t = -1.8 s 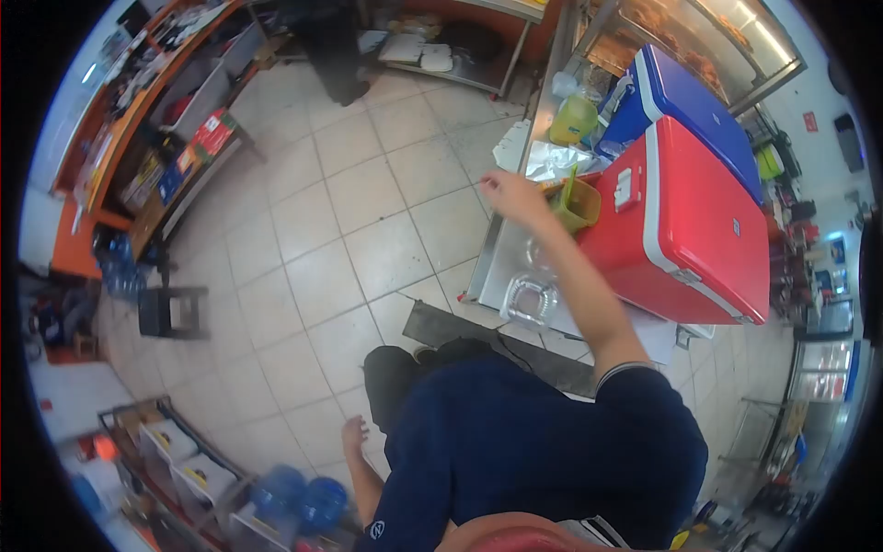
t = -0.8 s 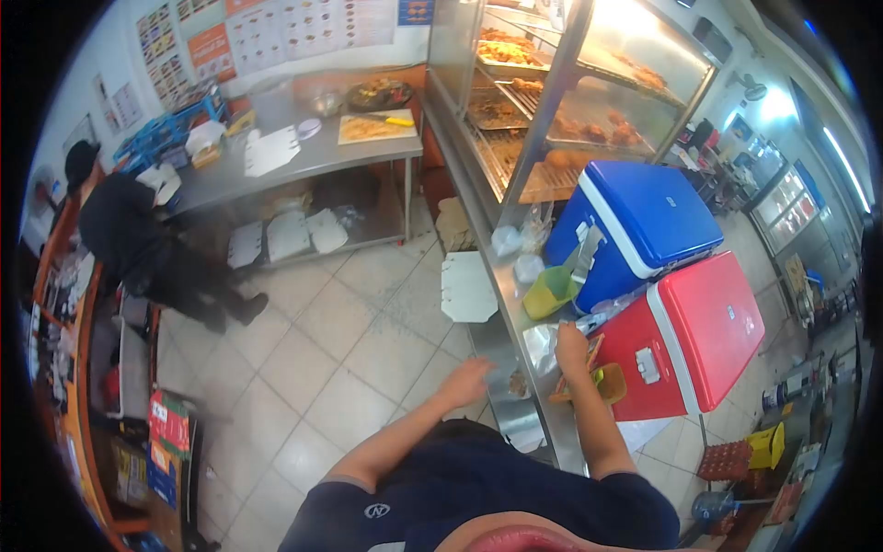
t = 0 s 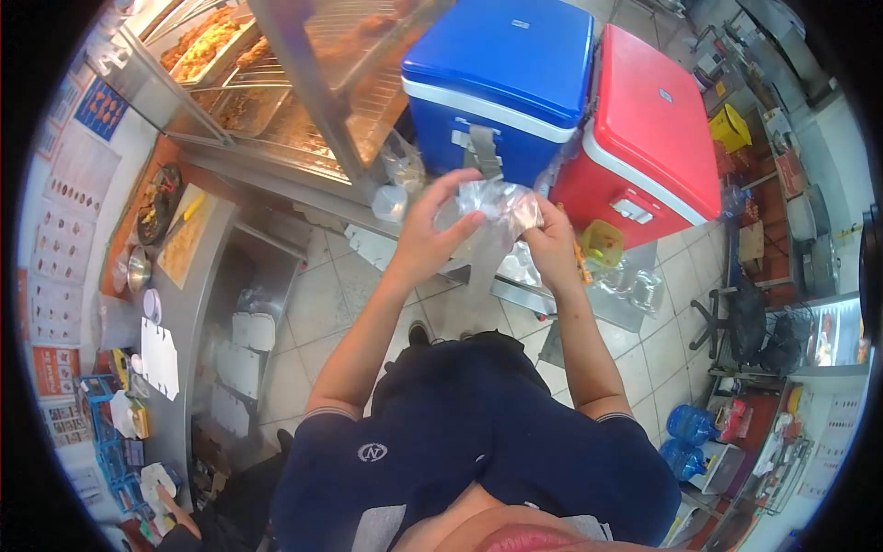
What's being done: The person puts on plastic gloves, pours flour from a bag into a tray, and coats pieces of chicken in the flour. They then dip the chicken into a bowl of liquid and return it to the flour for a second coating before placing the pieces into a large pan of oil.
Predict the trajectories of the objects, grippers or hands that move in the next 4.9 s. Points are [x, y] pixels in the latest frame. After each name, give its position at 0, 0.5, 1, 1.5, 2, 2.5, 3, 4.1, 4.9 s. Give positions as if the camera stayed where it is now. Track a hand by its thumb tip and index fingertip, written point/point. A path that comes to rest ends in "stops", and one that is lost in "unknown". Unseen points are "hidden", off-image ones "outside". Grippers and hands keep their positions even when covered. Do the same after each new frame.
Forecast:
left hand: [464, 203]/[464, 182] [400, 229]/[387, 224] [337, 240]/[339, 241] [303, 247]/[280, 209] [330, 245]/[326, 246] [334, 259]/[333, 263] [297, 277]/[291, 280] [325, 267]/[314, 267] [333, 297]/[333, 288]
right hand: [519, 211]/[509, 205] [420, 246]/[421, 248] [351, 248]/[354, 252] [363, 240]/[347, 238] [346, 252]/[346, 251] [338, 267]/[349, 264] [332, 255]/[309, 250] [344, 282]/[330, 271] [300, 192]/[313, 174]

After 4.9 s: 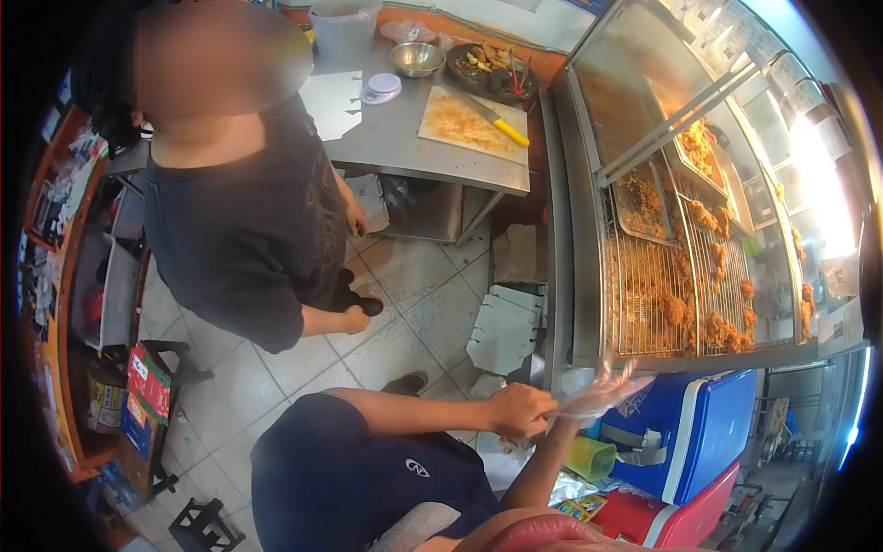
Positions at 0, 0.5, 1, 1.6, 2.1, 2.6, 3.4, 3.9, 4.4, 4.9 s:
left hand: [538, 419]/[543, 412] [575, 394]/[584, 377] [574, 535]/[588, 533] outside outside outside outside [712, 526]/[713, 525] [732, 518]/[730, 521] [735, 510]/[736, 510]
right hand: [640, 383]/[640, 369] [541, 402]/[567, 381] outside/[565, 547] outside outside outside outside [705, 537]/[703, 537] [730, 523]/[728, 522] [745, 509]/[745, 509]

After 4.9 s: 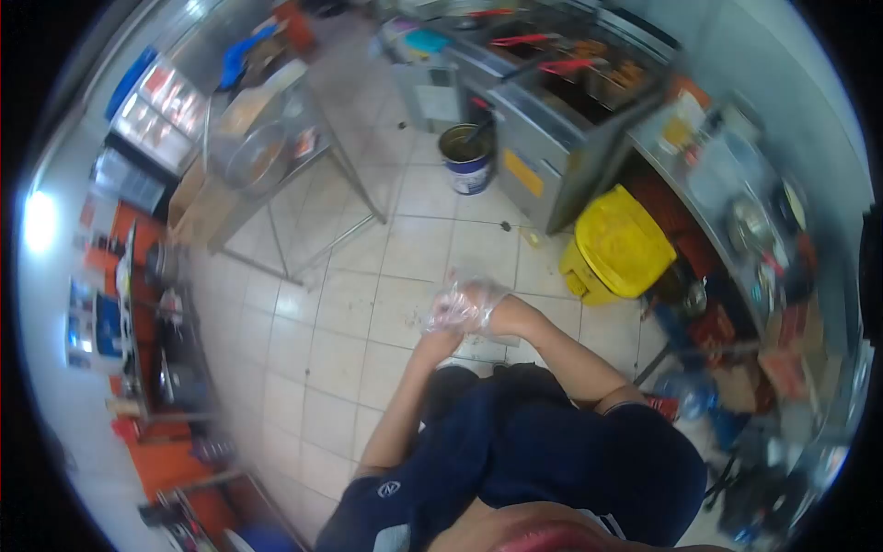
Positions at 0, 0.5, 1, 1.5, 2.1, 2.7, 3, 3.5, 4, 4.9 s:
left hand: [473, 328]/[467, 296] [357, 129]/[379, 127] [350, 30]/[377, 20] [290, 33]/[299, 25] [328, 18]/[312, 14] [353, 13]/[351, 15] [369, 5]/[374, 3] outside outside outside
right hand: [454, 325]/[447, 312] [378, 173]/[372, 167] [385, 74]/[378, 71] [329, 61]/[326, 61] [344, 9]/[351, 11] outside outside outside stops

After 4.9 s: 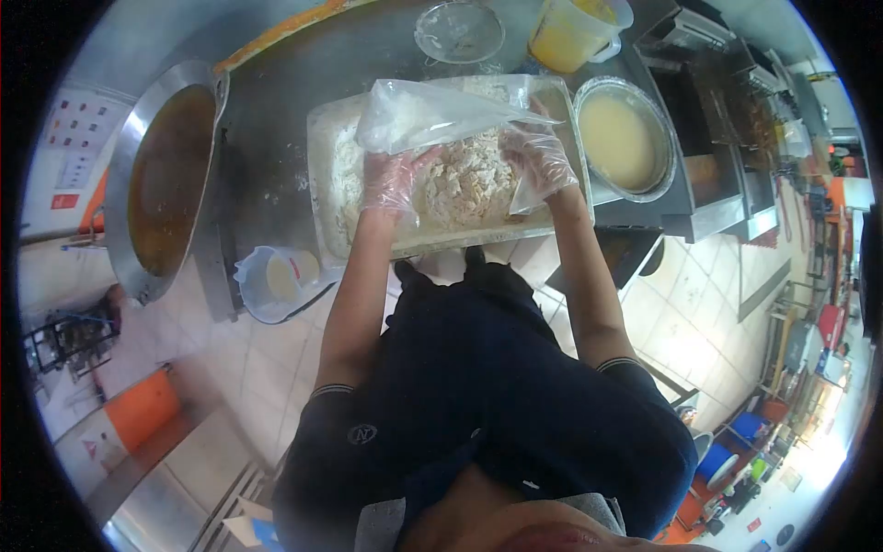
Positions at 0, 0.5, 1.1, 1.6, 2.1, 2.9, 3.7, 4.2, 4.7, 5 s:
clear plastic bag of flour: [435, 115] [446, 117] [438, 123] [433, 127] [418, 100] [442, 120] [478, 88] [490, 78] [485, 64] [426, 91]
left hand: [412, 135]/[400, 113] [420, 137]/[408, 124] [396, 141]/[382, 132] [402, 147]/[379, 134] [377, 129]/[357, 116] [405, 132]/[383, 118] [409, 163]/[404, 132] [358, 171]/[352, 149] [419, 120]/[403, 77] [353, 192]/[346, 171]
right hand: [507, 132]/[507, 118] [530, 120]/[524, 114] [533, 133]/[528, 122] [528, 131]/[519, 122] [532, 105]/[524, 94] [552, 141]/[546, 135] [559, 136]/[550, 131] [559, 145]/[560, 138] [556, 135]/[550, 123] [530, 119]/[518, 107]

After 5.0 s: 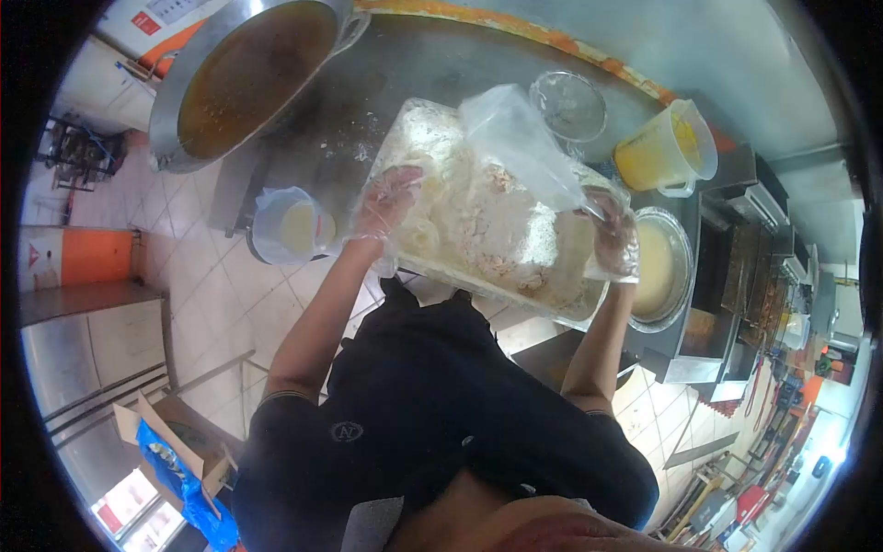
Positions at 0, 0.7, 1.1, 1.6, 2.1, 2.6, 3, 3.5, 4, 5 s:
clear plastic bag of flour: [519, 144] [428, 150] stops
pile of floured chicken pieces: [508, 225] [508, 225] [510, 237] [515, 235] [521, 240] [524, 243] [513, 230] [519, 238] [529, 239] [550, 238]
left hand: [417, 195]/[420, 173] [460, 230]/[471, 212] [493, 222]/[499, 185] [508, 211]/[515, 177] [500, 216]/[480, 197] [509, 249]/[519, 212] [493, 203]/[483, 187] [511, 229]/[512, 181] [524, 223]/[512, 193] [546, 214]/[555, 188]
right hand: [593, 219]/[589, 204] [519, 162]/[526, 140] [521, 214]/[525, 198] [528, 201]/[539, 178] [566, 210]/[569, 191] [550, 229]/[554, 198] [543, 211]/[540, 187] [532, 227]/[533, 190] [560, 210]/[561, 193] [577, 209]/[582, 187]

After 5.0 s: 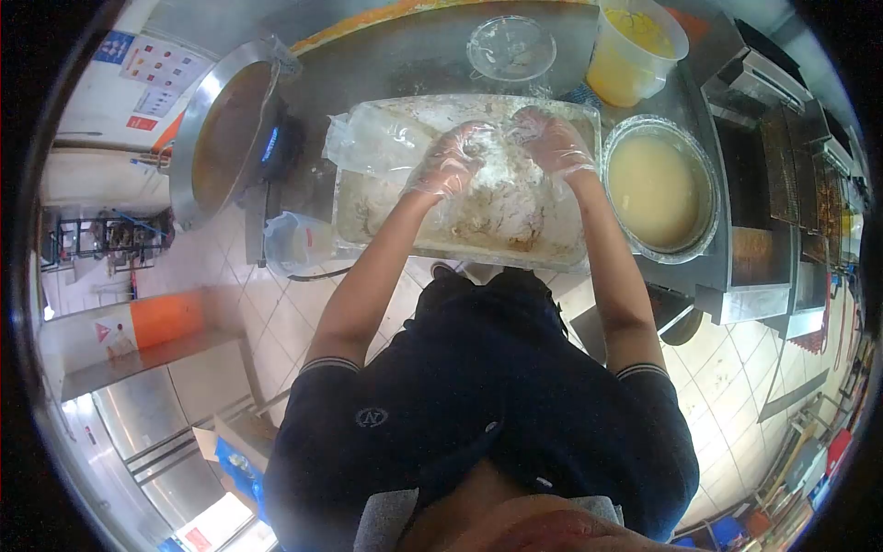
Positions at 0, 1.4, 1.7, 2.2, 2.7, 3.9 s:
pile of floured chicken pieces: [499, 182] [499, 192] [492, 188] [494, 195] [486, 192] [457, 191]
left hand: [481, 159]/[484, 131] [491, 210]/[478, 168] [479, 188]/[476, 172] [468, 186]/[465, 159] [415, 201]/[415, 182] [407, 200]/[407, 191]
right hand: [520, 142]/[523, 119] [513, 191]/[510, 154] [494, 172]/[499, 147] [504, 159]/[504, 133] [498, 183]/[489, 144] [493, 124]/[492, 110]

